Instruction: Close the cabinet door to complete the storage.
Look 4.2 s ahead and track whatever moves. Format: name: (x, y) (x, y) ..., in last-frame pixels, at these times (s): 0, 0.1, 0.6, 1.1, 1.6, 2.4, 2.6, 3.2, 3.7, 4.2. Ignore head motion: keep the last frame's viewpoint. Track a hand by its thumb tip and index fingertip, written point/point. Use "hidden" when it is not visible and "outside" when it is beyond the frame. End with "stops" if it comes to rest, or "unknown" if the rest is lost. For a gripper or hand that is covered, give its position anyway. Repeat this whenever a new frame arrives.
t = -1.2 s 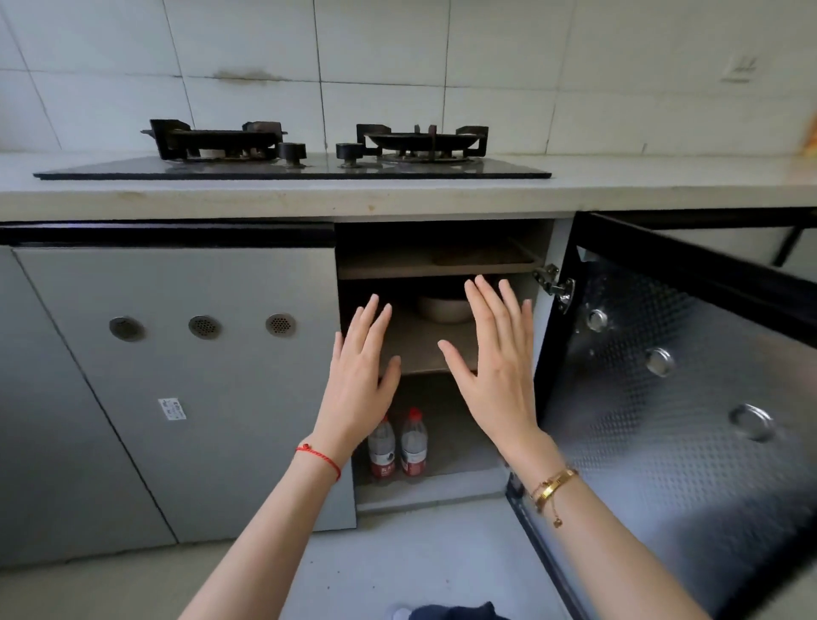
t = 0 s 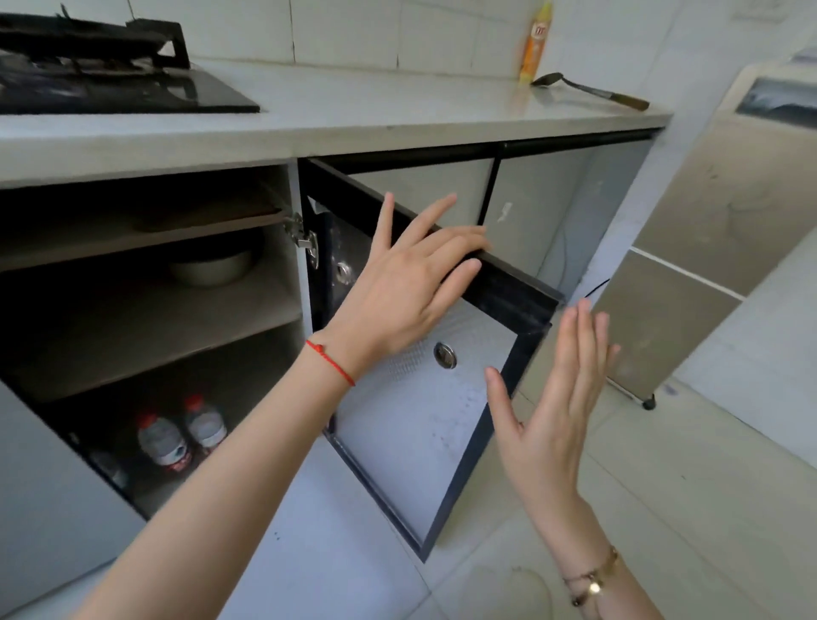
grey cabinet door with black trim: (408, 371) (403, 389) (340, 467) (195, 516) (139, 433) (142, 361) (143, 361) (156, 365) stops
left hand: (469, 255)/(483, 244) (462, 259)/(474, 251) (326, 377)/(325, 296) (135, 520)/(68, 457) outside outside outside outside outside outside
right hand: (497, 358)/(575, 310) (483, 368)/(556, 320) (386, 438)/(423, 362) (109, 471)/(98, 380) outside outside outside outside outside outside

